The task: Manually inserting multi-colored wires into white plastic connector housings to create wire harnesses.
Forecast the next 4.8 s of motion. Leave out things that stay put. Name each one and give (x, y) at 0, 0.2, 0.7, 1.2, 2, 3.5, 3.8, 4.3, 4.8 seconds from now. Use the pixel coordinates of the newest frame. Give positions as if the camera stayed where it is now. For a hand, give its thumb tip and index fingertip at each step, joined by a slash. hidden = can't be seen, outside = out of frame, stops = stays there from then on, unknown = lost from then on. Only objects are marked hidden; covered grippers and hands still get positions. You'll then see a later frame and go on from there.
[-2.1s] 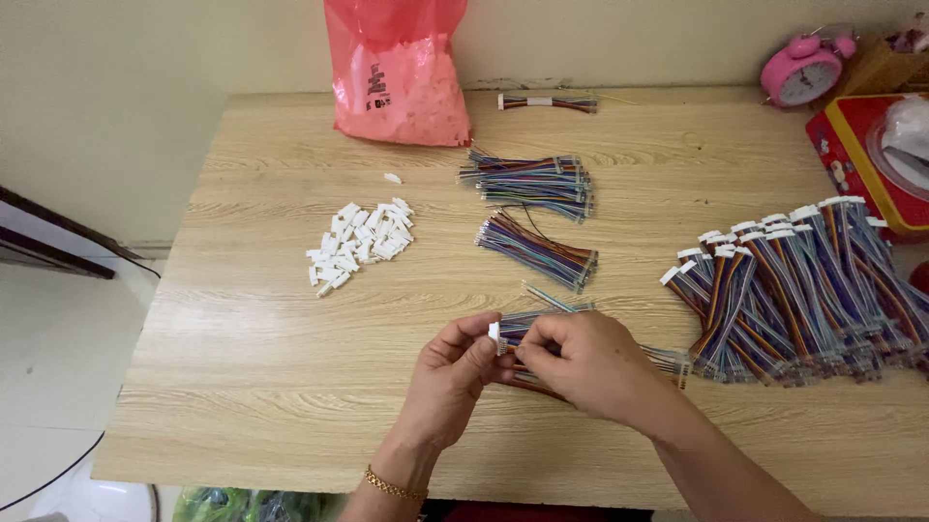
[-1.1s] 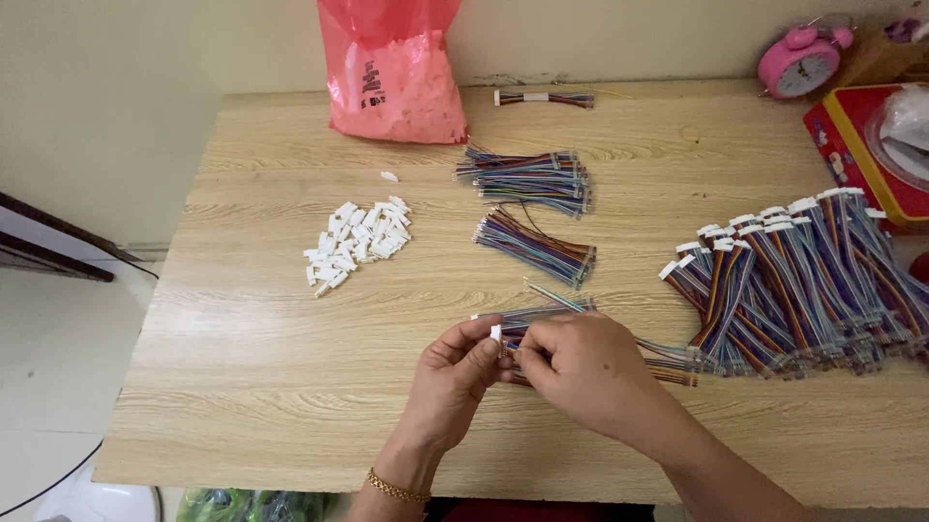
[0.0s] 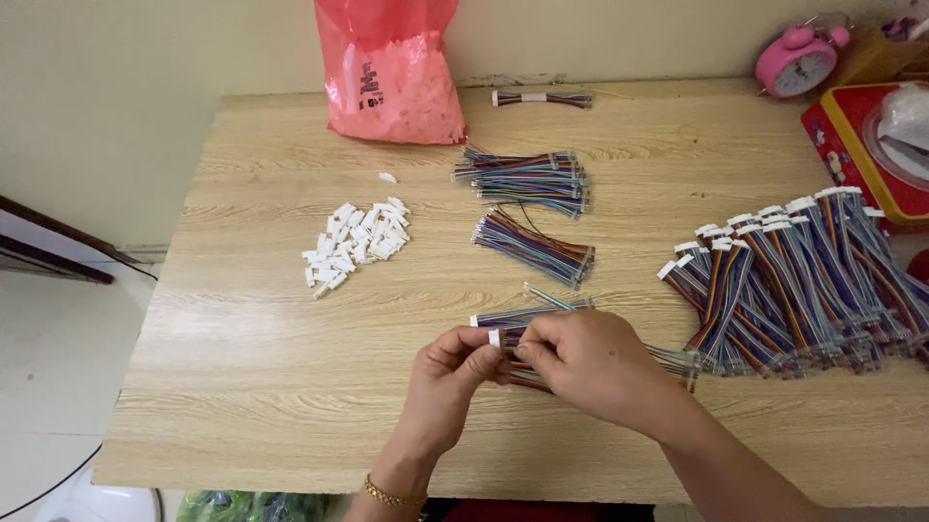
multicolored wire harness with white connector: (511, 339) (511, 339) (515, 341) (510, 333) (496, 313) (525, 324) (520, 330) (518, 325) (514, 333)
left hand: (493, 349)/(501, 342) (494, 346)/(504, 341) (502, 349)/(511, 346) (498, 342)/(507, 339) (424, 316)/(421, 297) (501, 309)/(512, 318) (455, 305)/(466, 309) (505, 317)/(516, 321) (479, 313)/(503, 332)
right hand: (521, 352)/(530, 350) (519, 354)/(528, 354) (525, 352)/(533, 354) (514, 348)/(529, 354) (557, 297)/(554, 304) (550, 319)/(546, 331) (583, 322)/(581, 336) (521, 325)/(519, 316) (526, 330)/(532, 337)

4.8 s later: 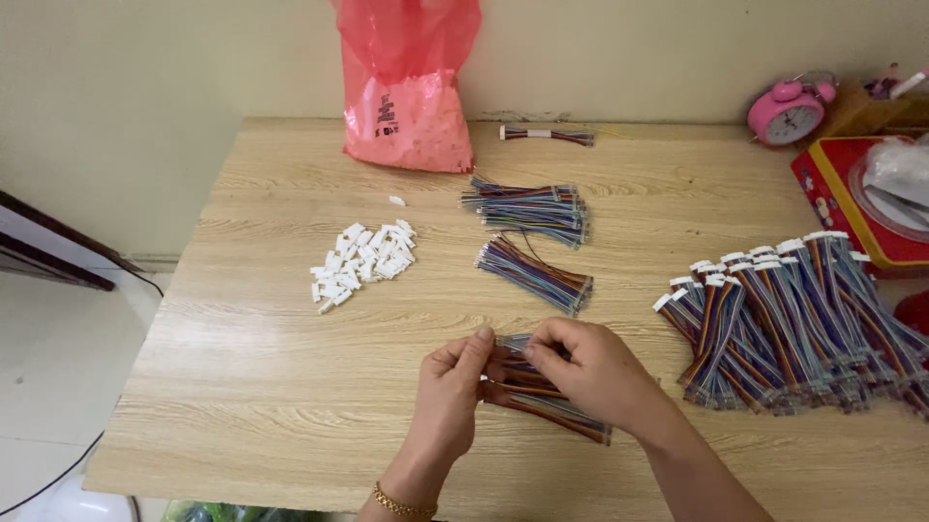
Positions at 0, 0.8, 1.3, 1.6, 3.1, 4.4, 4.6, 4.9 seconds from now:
left hand: (482, 331)/(505, 351) (488, 340)/(510, 355) (494, 367)/(505, 337) (499, 366)/(507, 341) (494, 354)/(504, 362) stops

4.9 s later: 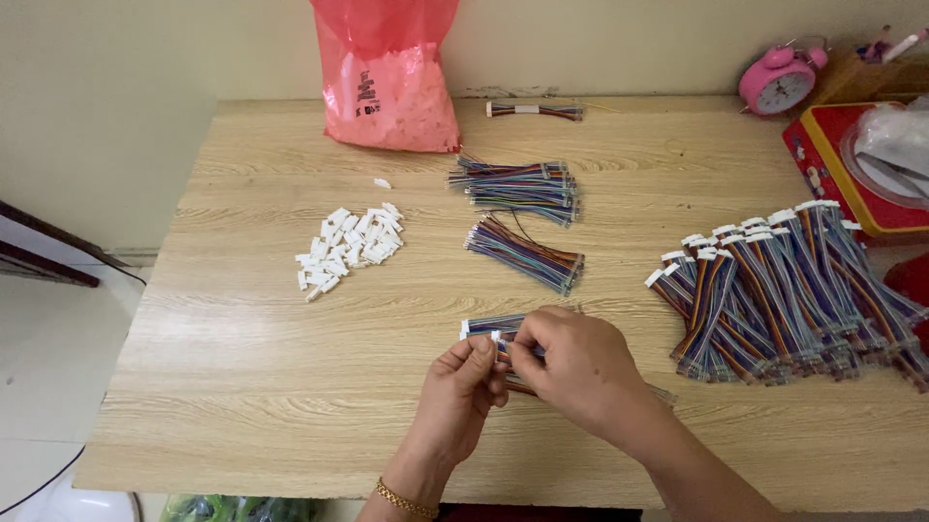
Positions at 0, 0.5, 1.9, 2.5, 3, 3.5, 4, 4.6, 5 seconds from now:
left hand: (484, 341)/(495, 353) (483, 342)/(494, 352) (484, 343)/(497, 356) (493, 350)/(508, 346) (492, 348)/(508, 348) (496, 352)/(509, 347) (500, 354)/(513, 352) (501, 358)/(511, 359) (488, 352)/(502, 348)

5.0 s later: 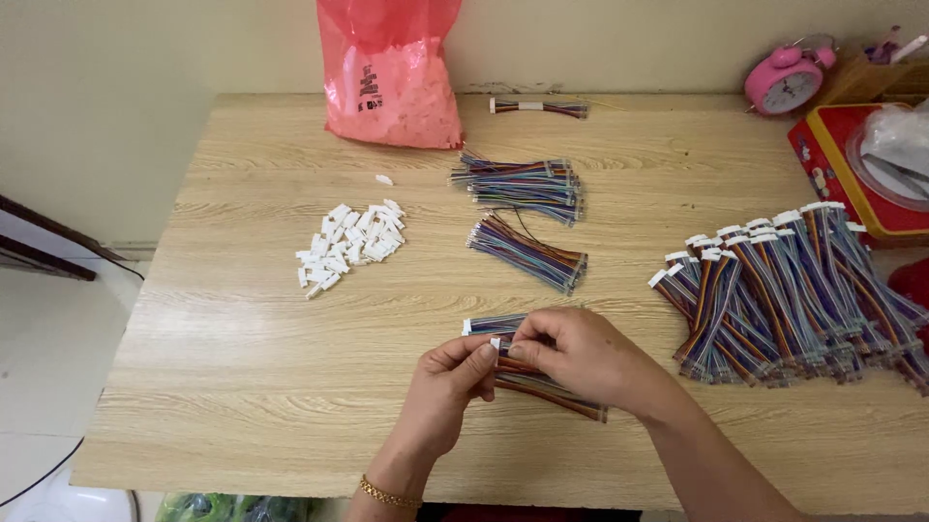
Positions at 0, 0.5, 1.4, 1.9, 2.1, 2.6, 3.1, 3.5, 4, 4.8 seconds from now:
multicolored wire harness with white connector: (507, 347) (506, 349) (521, 323) (521, 323) (521, 323) (521, 323) hidden hidden hidden hidden
bundle of loose-ended multicolored wires: hidden hidden hidden (527, 241) (532, 238) (546, 239) (485, 297) (487, 303) stops
left hand: (489, 348)/(503, 345) (497, 354)/(507, 353) (454, 335)/(441, 310) (465, 341)/(463, 326) (478, 347)/(477, 329) (510, 348)/(508, 329) (523, 324)/(530, 331) (527, 326)/(535, 339) stops
right hand: (513, 352)/(527, 351) (510, 351)/(521, 350) (550, 265)/(566, 244) (552, 270)/(568, 246) (565, 257)/(575, 237) (585, 263)/(590, 285) (551, 332)/(538, 329) (550, 340)/(541, 343) (550, 344)/(545, 349) (554, 337)/(547, 340)

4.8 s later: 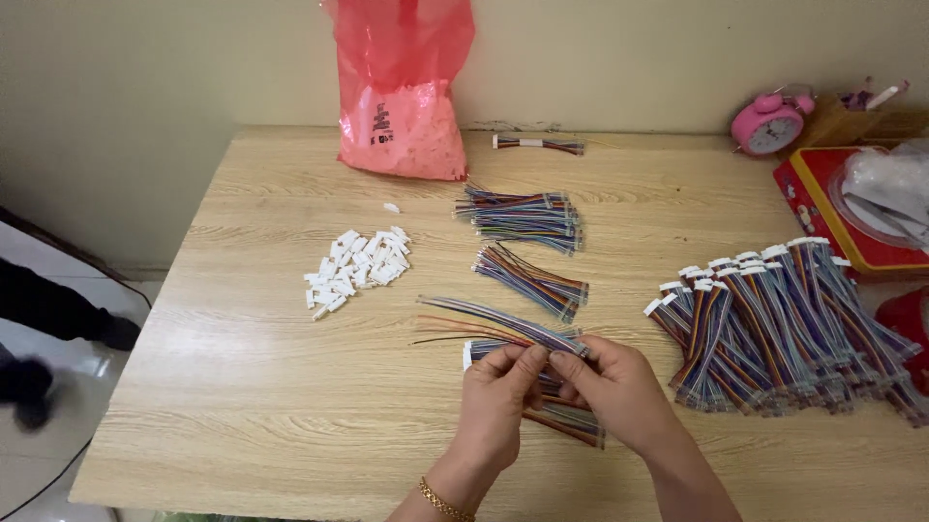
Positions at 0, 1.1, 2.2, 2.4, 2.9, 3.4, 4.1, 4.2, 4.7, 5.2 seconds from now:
bundle of loose-ended multicolored wires: (498, 326) (496, 324) (497, 325) (501, 327) (508, 329) (522, 342) (508, 344) (505, 344) (512, 351) (517, 349)
left hand: (537, 350)/(541, 365) (529, 346)/(536, 359) (524, 341)/(531, 356) (521, 339)/(528, 356) (492, 327)/(499, 344) (441, 314)/(454, 311) (495, 336)/(497, 357) (496, 338)/(505, 348) (501, 342)/(515, 334) (485, 339)/(514, 341)
right hand: (559, 359)/(552, 362) (555, 358)/(547, 362) (556, 363)/(556, 376) (559, 360)/(555, 370) (560, 365)/(554, 368) (581, 373)/(576, 384) (521, 344)/(516, 326) (519, 347)/(511, 331) (522, 356)/(513, 347) (526, 359)/(528, 359)

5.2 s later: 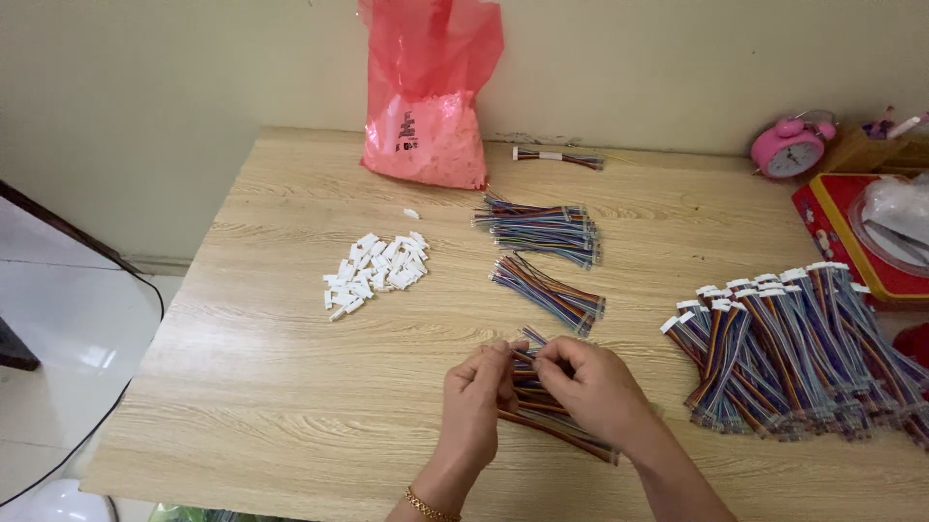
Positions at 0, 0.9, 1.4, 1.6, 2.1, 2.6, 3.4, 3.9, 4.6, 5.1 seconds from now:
bundle of loose-ended multicolored wires: (530, 357) (516, 350) (511, 353) (505, 348) (542, 343) (553, 342) (537, 352) (539, 358) stops
white plastic connector housing: (411, 213) (411, 213) (411, 213) (411, 213) (411, 213) (444, 254) (513, 341) (517, 348) stops
left hand: (499, 344)/(527, 349) (497, 345)/(513, 356) (495, 345)/(505, 355) (493, 343)/(498, 351) (416, 227)/(410, 230) (415, 220)/(414, 218) (507, 341)/(516, 321) (509, 346)/(522, 325) (513, 348)/(525, 329) (516, 352)/(528, 331)
right hand: (539, 367)/(541, 367) (522, 354)/(523, 359) (518, 360)/(523, 368) (516, 354)/(512, 359) (546, 347)/(548, 357) (554, 343)/(555, 352) (548, 356)/(551, 367) (546, 363)/(553, 371) (549, 368)/(557, 367) (553, 366)/(562, 367)

